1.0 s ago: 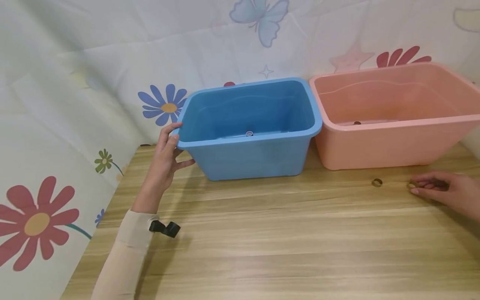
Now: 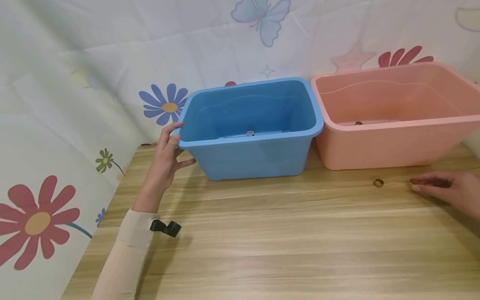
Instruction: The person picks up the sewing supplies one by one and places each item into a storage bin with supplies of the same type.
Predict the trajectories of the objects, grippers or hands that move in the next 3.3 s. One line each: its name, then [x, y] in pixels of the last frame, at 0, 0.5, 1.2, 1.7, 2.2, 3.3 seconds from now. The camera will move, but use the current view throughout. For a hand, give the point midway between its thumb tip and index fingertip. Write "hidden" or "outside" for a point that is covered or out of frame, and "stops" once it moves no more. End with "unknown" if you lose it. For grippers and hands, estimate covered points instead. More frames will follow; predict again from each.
gold ring thimble: [411, 182] [409, 181] [412, 166] [418, 157] [417, 145] [414, 112]
right hand: [406, 183] [404, 179] [407, 165] [412, 153] [407, 143] [405, 112]

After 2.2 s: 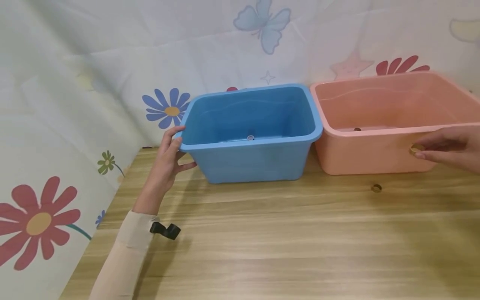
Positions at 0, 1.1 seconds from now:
gold ring thimble: [414, 151] [410, 119]
right hand: [404, 148] [401, 118]

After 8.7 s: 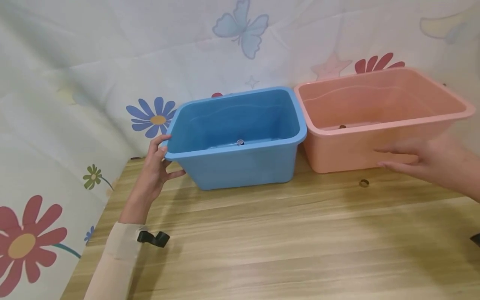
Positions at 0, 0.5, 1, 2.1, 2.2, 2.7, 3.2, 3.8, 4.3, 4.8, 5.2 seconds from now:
bronze ring thimble: [364, 183] [364, 183] [364, 183] [364, 183] [364, 183] [362, 182] [362, 183] [367, 180] [370, 177] [372, 176] [372, 172]

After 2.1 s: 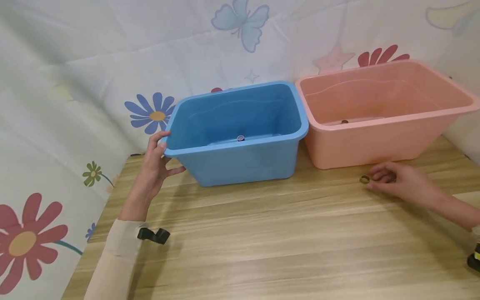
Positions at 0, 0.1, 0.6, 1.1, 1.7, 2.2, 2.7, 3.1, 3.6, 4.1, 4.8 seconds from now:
bronze ring thimble: [365, 179] [365, 179] [364, 179] [364, 179] [370, 177] [373, 173] [375, 172] [375, 169] [376, 167] [374, 164] [376, 157]
right hand: [360, 179] [359, 179] [357, 180] [357, 180] [363, 178] [365, 175] [367, 173] [367, 171] [368, 168] [366, 165] [367, 159]

